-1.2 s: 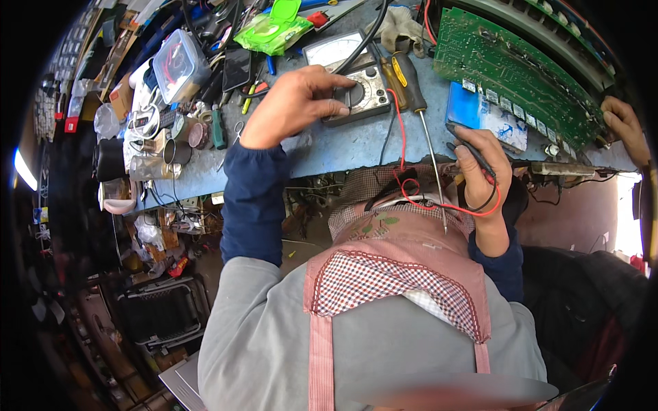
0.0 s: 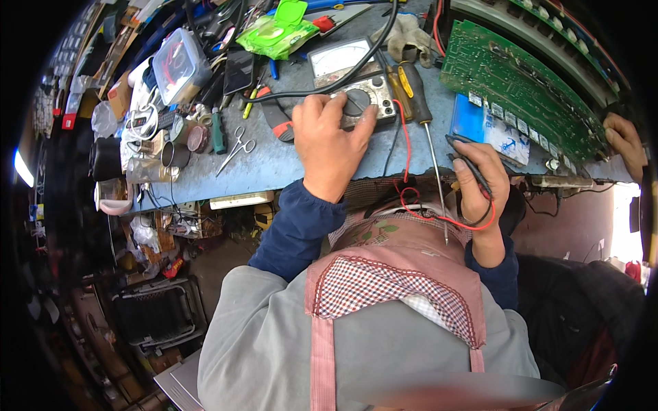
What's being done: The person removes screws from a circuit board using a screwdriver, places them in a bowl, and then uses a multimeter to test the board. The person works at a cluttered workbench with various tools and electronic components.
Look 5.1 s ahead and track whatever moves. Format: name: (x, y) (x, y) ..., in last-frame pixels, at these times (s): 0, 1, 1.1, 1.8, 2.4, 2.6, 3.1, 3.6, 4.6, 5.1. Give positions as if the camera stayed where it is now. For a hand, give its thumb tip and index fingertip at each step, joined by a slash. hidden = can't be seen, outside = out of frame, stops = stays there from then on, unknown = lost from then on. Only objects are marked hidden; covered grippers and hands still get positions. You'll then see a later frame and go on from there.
red multimeter probe: (483, 189) (504, 135) (500, 132) (485, 127) (484, 126) stops
black multimeter probe: (470, 164) (430, 96) (428, 97) (420, 92) stops
left hand: (366, 113)/(344, 95) (453, 90)/(447, 78) (453, 92)/(449, 79) (441, 90)/(447, 86) (448, 87)/(448, 80) stops
right hand: (457, 162)/(457, 144) (487, 125)/(506, 112) (485, 123)/(502, 111) (473, 116)/(483, 105) (471, 116)/(480, 105) stops

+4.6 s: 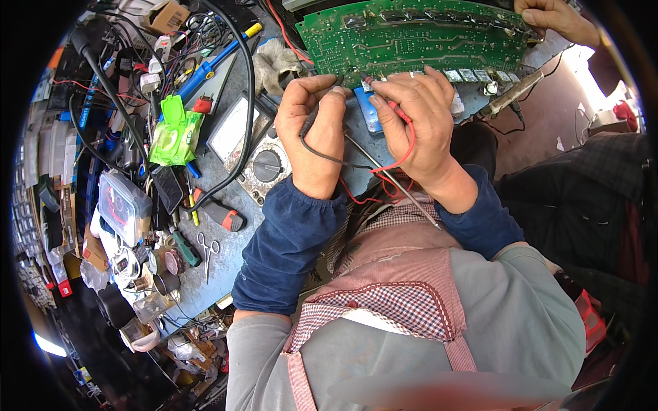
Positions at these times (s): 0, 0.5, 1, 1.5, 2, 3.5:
red multimeter probe: (392, 104) (394, 104) (395, 104) (396, 122) (391, 119) (357, 163)
black multimeter probe: (314, 113) (314, 113) (316, 112) (334, 93) (329, 94) (339, 183)
left hand: (336, 89)/(336, 80) (335, 90)/(335, 79) (337, 90)/(337, 80) (347, 82)/(346, 70) (341, 82)/(343, 71) (334, 166)/(339, 137)
right hand: (375, 101)/(375, 84) (376, 100)/(376, 84) (379, 98)/(380, 86) (384, 115)/(375, 104) (382, 111)/(372, 100) (384, 154)/(372, 133)

